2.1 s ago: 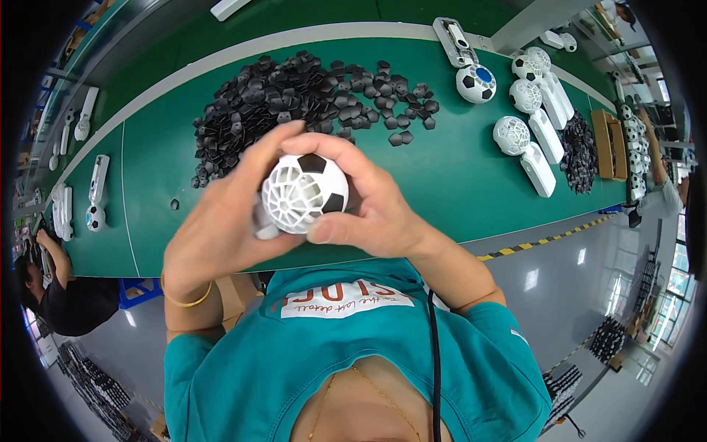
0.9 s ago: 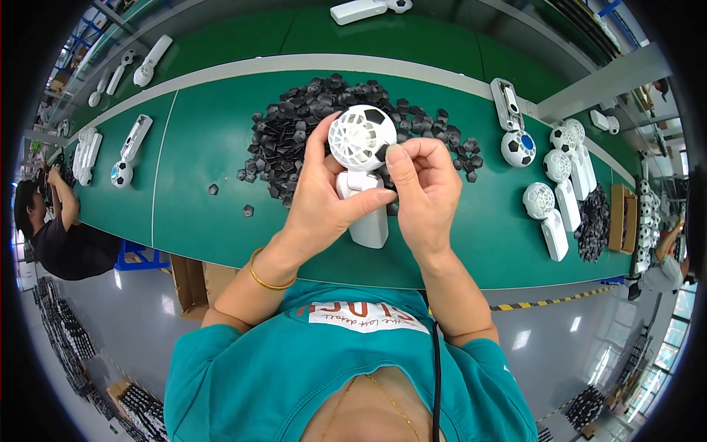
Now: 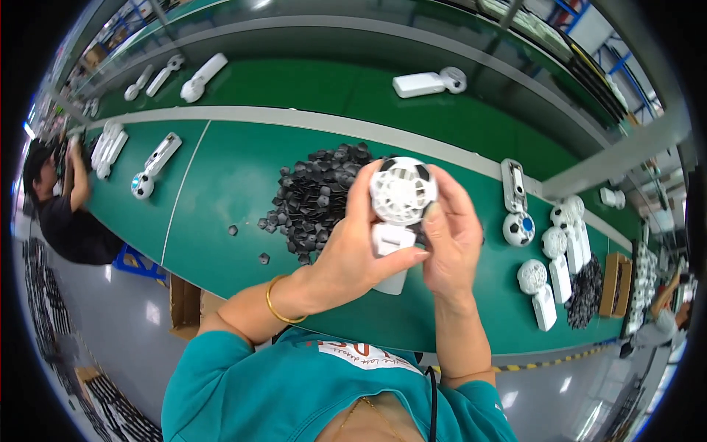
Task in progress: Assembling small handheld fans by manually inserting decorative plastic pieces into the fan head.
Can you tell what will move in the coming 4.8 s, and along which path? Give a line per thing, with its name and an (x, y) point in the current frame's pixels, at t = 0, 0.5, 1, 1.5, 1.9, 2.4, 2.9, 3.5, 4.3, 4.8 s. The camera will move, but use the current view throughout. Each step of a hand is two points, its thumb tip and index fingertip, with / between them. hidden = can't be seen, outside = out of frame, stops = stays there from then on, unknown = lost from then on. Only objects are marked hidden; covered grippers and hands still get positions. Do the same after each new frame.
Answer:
white soccer-ball handheld fan: (398, 221) (387, 68) (373, 85) stops
white soccer-ball handheld fan: (203, 77) (203, 77) (231, 62) (242, 70) (324, 178) (395, 229) (396, 230) (375, 238) (366, 226) (371, 225)
black pentagon plastic piece: hidden hidden hidden (454, 264) (455, 262) (456, 262) (411, 266) (393, 281) (376, 261) (389, 242)
black pentagon plastic piece: hidden hidden hidden hidden hidden hidden hidden hidden (446, 244) (396, 270)
left hand: (423, 254)/(386, 161) (399, 65)/(371, 38) (250, 69)/(229, 61) (228, 73)/(233, 76) (286, 184)/(339, 157) (390, 233)/(402, 215) (397, 239)/(403, 214) (383, 260)/(385, 231) (367, 235)/(374, 215) (370, 217)/(379, 202)
right hand: (432, 204)/(435, 169) (480, 215)/(477, 204) (495, 248)/(494, 239) (477, 262)/(478, 254) (460, 264)/(464, 254) (458, 261)/(463, 262) (419, 261)/(422, 261) (395, 273)/(405, 271) (451, 246)/(453, 240) (402, 266)/(406, 266)

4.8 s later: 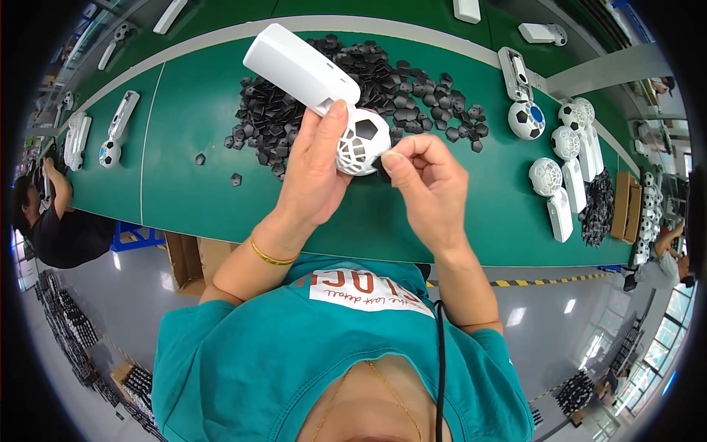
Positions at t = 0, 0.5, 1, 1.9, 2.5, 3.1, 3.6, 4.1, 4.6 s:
white soccer-ball handheld fan: (329, 99) (317, 106) (311, 112) (284, 104) (296, 94) (306, 88) (304, 90) (301, 93) (292, 109)
black pentagon plastic piece: (366, 129) (359, 126) (345, 134) (313, 120) (327, 102) (327, 64) (327, 66) (324, 69) hidden
black pentagon plastic piece: (380, 162) (373, 158) (359, 167) (328, 150) (346, 133) (359, 82) (363, 83) (357, 86) (334, 112)
black pentagon plastic piece: hidden hidden hidden hidden hidden (371, 129) (366, 119) (358, 120) (336, 147)
left hand: (335, 101)/(348, 86) (323, 110)/(337, 94) (308, 115)/(330, 102) (281, 106)/(302, 89) (296, 88)/(322, 79) (298, 64)/(335, 61) (296, 68)/(338, 65) (292, 71)/(336, 66) (278, 93)/(319, 82)
right hand: (386, 156)/(391, 156) (372, 155)/(386, 152) (379, 147)/(388, 141) (441, 136)/(443, 129) (425, 118)/(431, 114) (382, 124)/(385, 114) (360, 128)/(379, 118) (363, 127)/(378, 123) (342, 147)/(346, 78)

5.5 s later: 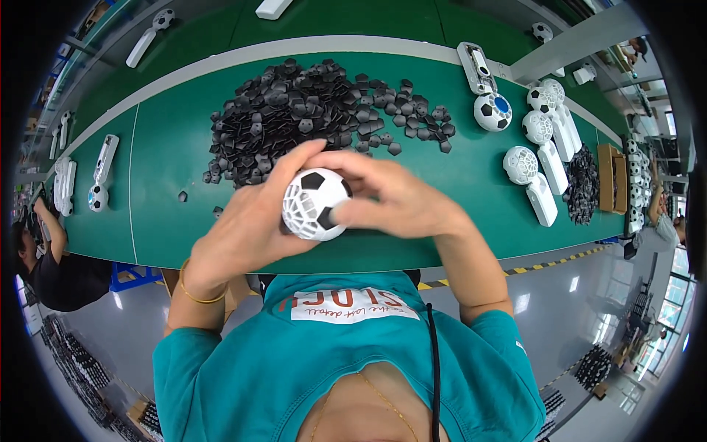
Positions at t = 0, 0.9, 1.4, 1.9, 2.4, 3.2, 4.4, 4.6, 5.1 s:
white soccer-ball handheld fan: (312, 206) (283, 160) (290, 153) (288, 145) (286, 121) outside (326, 7) stops
white soccer-ball fan with blue disc: (485, 88) (485, 88) (485, 88) (485, 88) (485, 88) (485, 88) (287, 131) (276, 131) (291, 127)
black pentagon plastic piece: hidden (346, 130) (320, 119) (319, 113) (326, 99) hidden hidden hidden hidden
left hand: (317, 224)/(311, 139) (314, 141)/(276, 94) (327, 134)/(282, 84) (326, 128)/(286, 81) (328, 120)/(297, 63) outside (304, 155)/(309, 124) (284, 150)/(293, 123) (285, 140)/(304, 121)
right hand: (337, 201)/(321, 152) (353, 135)/(346, 125) (324, 121)/(325, 109) (323, 112)/(331, 103) (329, 98)/(330, 58) (453, 93)/(461, 70) (380, 158)/(381, 138) (413, 148)/(415, 138) (399, 145)/(403, 138)

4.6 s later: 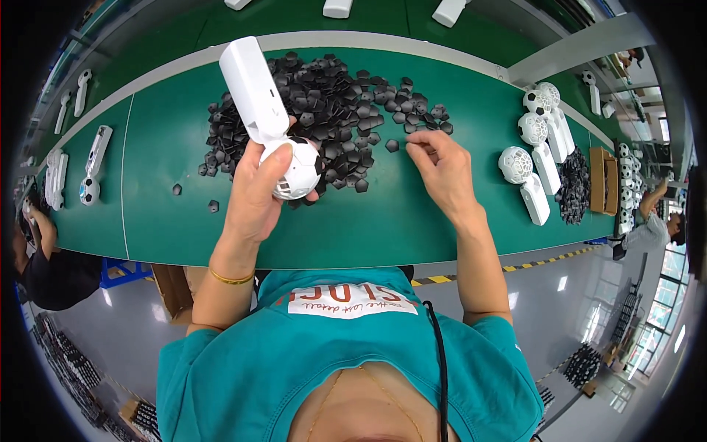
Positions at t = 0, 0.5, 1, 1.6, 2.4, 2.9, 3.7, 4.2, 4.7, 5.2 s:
white soccer-ball fan with blue disc: (272, 127) (286, 123) (300, 118) (298, 135) (283, 125) (291, 113) (290, 113) (289, 113) (280, 110) (291, 101)
black pentagon plastic piece: (392, 145) (391, 146) (330, 160) (328, 177) (311, 162) (308, 142) (316, 142) (321, 142) (303, 130) (297, 107)
black pentagon plastic piece: hidden hidden hidden hidden hidden hidden (331, 156) (338, 171) (321, 160) (319, 137)
black pentagon plastic piece: hidden hidden hidden hidden hidden hidden hidden hidden (433, 105) (392, 118)
left hand: (285, 145)/(292, 119) (286, 135)/(303, 117) (298, 135)/(306, 113) (309, 153)/(306, 125) (287, 133)/(301, 113) (281, 119)/(307, 110) unknown
right hand: (409, 146)/(411, 136) (396, 143)/(399, 136) (336, 156)/(342, 154) (326, 175)/(340, 166) (422, 110)/(426, 106) (424, 113)/(425, 113) (330, 160)/(343, 145) (344, 163)/(356, 144) (436, 106)/(441, 102) (400, 121)/(392, 117)

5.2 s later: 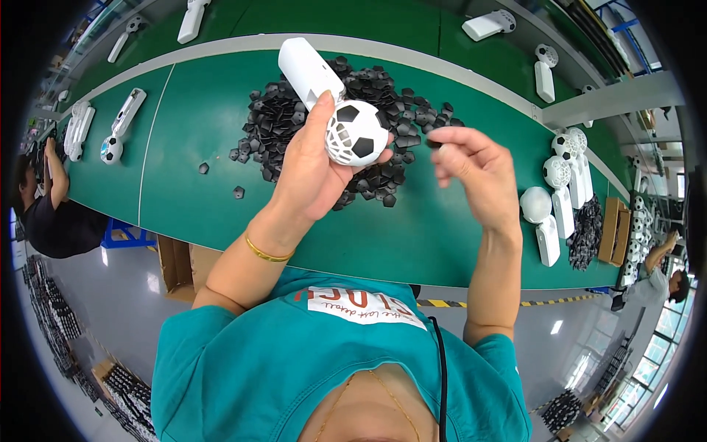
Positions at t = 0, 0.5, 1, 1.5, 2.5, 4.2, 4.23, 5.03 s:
white soccer-ball fan with blue disc: (334, 104) (327, 109) (334, 113) (358, 120) (362, 168) outside outside (514, 59)
black pentagon plastic piece: (347, 114) (352, 91) (354, 93) hidden hidden hidden hidden hidden
black pentagon plastic piece: (362, 147) (383, 115) (385, 116) (392, 148) hidden hidden hidden hidden
black pentagon plastic piece: (434, 143) (378, 150) (373, 151) hidden hidden hidden hidden hidden
left hand: (322, 96)/(364, 105) (318, 89)/(376, 94) (322, 93)/(381, 95) (340, 121)/(391, 121) (383, 175)/(357, 104) (470, 32)/outside (465, 22)/outside (199, 48)/(198, 27)
right hand: (441, 147)/(434, 141) (378, 157)/(386, 142) (373, 151)/(399, 133) (356, 172)/(384, 91) (475, 153)/(475, 146) (500, 133)/(496, 129) (498, 135)/(493, 132) (483, 134)/(483, 130)

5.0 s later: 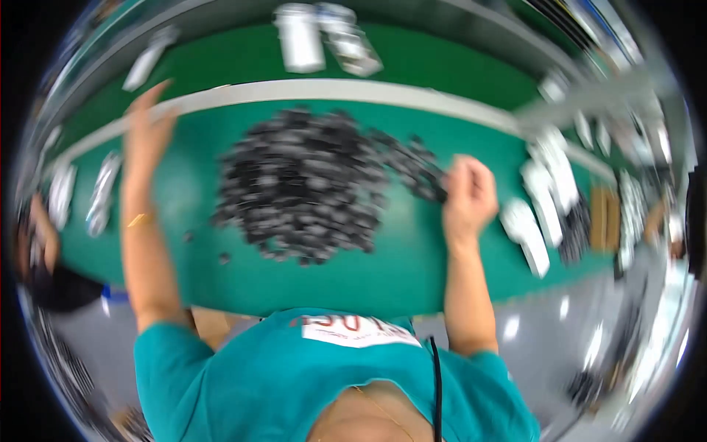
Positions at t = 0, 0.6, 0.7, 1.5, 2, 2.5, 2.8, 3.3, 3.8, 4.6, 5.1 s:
white soccer-ball fan with blue disc: (103, 196) (101, 185) (100, 180) (328, 187) (339, 189) (336, 196) (334, 194) (334, 191) (338, 185) (349, 201) (353, 207)
black pentagon plastic piece: hidden hidden hidden hidden hidden hidden hidden (450, 181) (399, 227) (369, 244) (367, 253)
left hand: (168, 106)/(164, 83) (103, 193)/(90, 184) (107, 186)/(95, 180) (298, 188)/(330, 167) (316, 185)/(348, 175) (317, 188)/(347, 175) (314, 188)/(343, 174) (314, 185)/(344, 173) (321, 178)/(352, 163) (340, 209)/(360, 185) (356, 224)/(363, 197)
right hand: (462, 167)/(462, 162) (480, 207)/(481, 200) (478, 203)/(479, 197) (450, 181)/(451, 169) (452, 182)/(452, 177) (456, 181)/(453, 173) (458, 181)/(455, 171) (456, 182)/(457, 171) (405, 228)/(399, 219) (370, 243)/(378, 229) (405, 216)/(411, 204)

